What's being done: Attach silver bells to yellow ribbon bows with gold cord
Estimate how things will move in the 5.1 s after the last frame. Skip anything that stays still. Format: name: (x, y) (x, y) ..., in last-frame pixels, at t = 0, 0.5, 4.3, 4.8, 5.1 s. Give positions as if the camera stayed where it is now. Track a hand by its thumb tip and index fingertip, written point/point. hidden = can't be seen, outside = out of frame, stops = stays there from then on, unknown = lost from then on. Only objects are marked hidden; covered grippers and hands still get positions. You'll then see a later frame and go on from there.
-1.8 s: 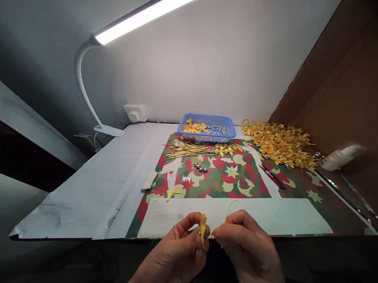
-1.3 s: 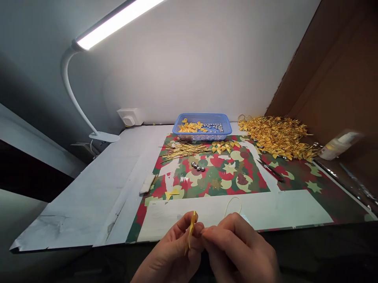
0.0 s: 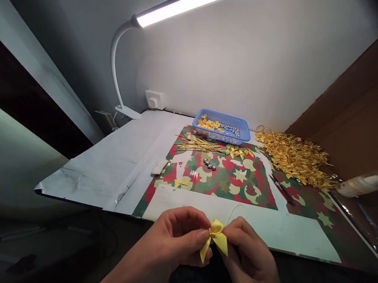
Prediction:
yellow ribbon bow: (214, 235) (215, 237) (214, 202) (214, 198) (214, 198)
small silver bell: (214, 167) (214, 167) (214, 167) (216, 176) (218, 183)
left hand: (219, 230)/(212, 232) (217, 231)/(213, 233) (211, 201)/(217, 207) (222, 169)/(221, 165) (221, 164)/(223, 165)
right hand: (221, 240)/(213, 247) (224, 238)/(212, 238) unknown

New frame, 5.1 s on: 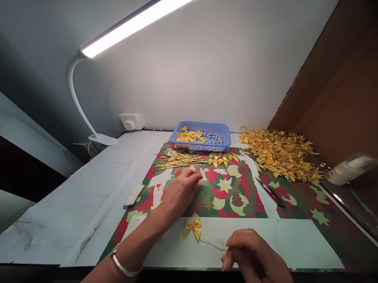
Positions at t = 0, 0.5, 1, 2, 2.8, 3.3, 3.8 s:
small silver bell: (192, 209) (193, 233) (182, 238) hidden (182, 242) (188, 236) (192, 241)
thin gold cord: hidden (258, 248) (249, 250) (247, 252) (215, 253) (228, 250) (238, 248)
left hand: (202, 182)/(205, 182) (200, 235)/(196, 232) (189, 241)/(183, 236) (180, 255)/(199, 250) (182, 243)/(189, 231) (189, 236)/(194, 226) (185, 229)/(188, 227)

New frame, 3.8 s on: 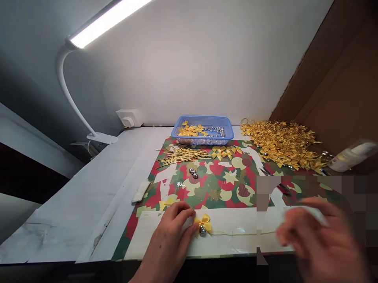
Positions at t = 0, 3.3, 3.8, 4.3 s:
yellow ribbon bow: (203, 223) hidden hidden (208, 264)
small silver bell: (203, 231) hidden hidden (216, 277)

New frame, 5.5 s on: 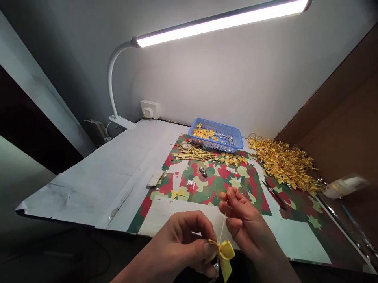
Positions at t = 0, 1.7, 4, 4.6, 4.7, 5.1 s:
yellow ribbon bow: (221, 252) (224, 234) (223, 241) (225, 254) (224, 251) (214, 231)
small silver bell: (216, 267) (226, 236) (221, 248) (222, 258) (221, 255) (214, 238)
thin gold cord: (224, 220) (226, 225) hidden (218, 228) (220, 230) (233, 217)
left hand: (222, 244)/(214, 247) (223, 233)/(226, 248) (223, 248)/(225, 238) (223, 261)/(225, 261) (220, 258)/(223, 255) (215, 237)/(217, 211)

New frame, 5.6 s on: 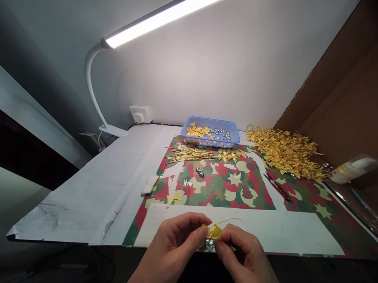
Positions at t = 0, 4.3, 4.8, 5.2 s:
yellow ribbon bow: (212, 233) (209, 208) stops
small silver bell: (210, 245) hidden hidden (208, 213)
gold twist tie: hidden (217, 235) (213, 242) (203, 239)
left hand: (213, 227)/(218, 227) (218, 189)/(213, 192) (208, 213)/(201, 211) (199, 220)/(201, 222)
right hand: (215, 239)/(215, 255) (229, 228)/(224, 225) (233, 254)/(223, 265) unknown

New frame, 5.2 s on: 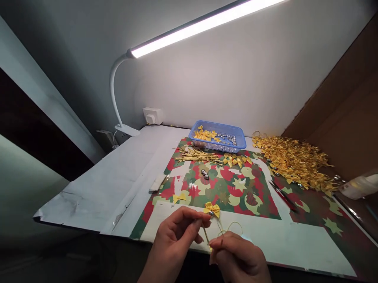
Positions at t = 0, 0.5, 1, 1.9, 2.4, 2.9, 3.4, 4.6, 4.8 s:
thin gold cord: (230, 226) (230, 226) (230, 226) (230, 226) (230, 226) (230, 226) (230, 226) (224, 236) (222, 237)
gold twist tie: (207, 237) (217, 236) (218, 242) (219, 239) (217, 246) (214, 247) (218, 246) (206, 227) (201, 226)
left hand: (204, 219)/(205, 221) (216, 234)/(226, 228) (224, 242)/(222, 236) (219, 241)/(217, 243) (216, 242)/(215, 241) (211, 249)/(216, 237) (217, 245)/(220, 258) (204, 220)/(204, 230) (203, 217)/(204, 227)

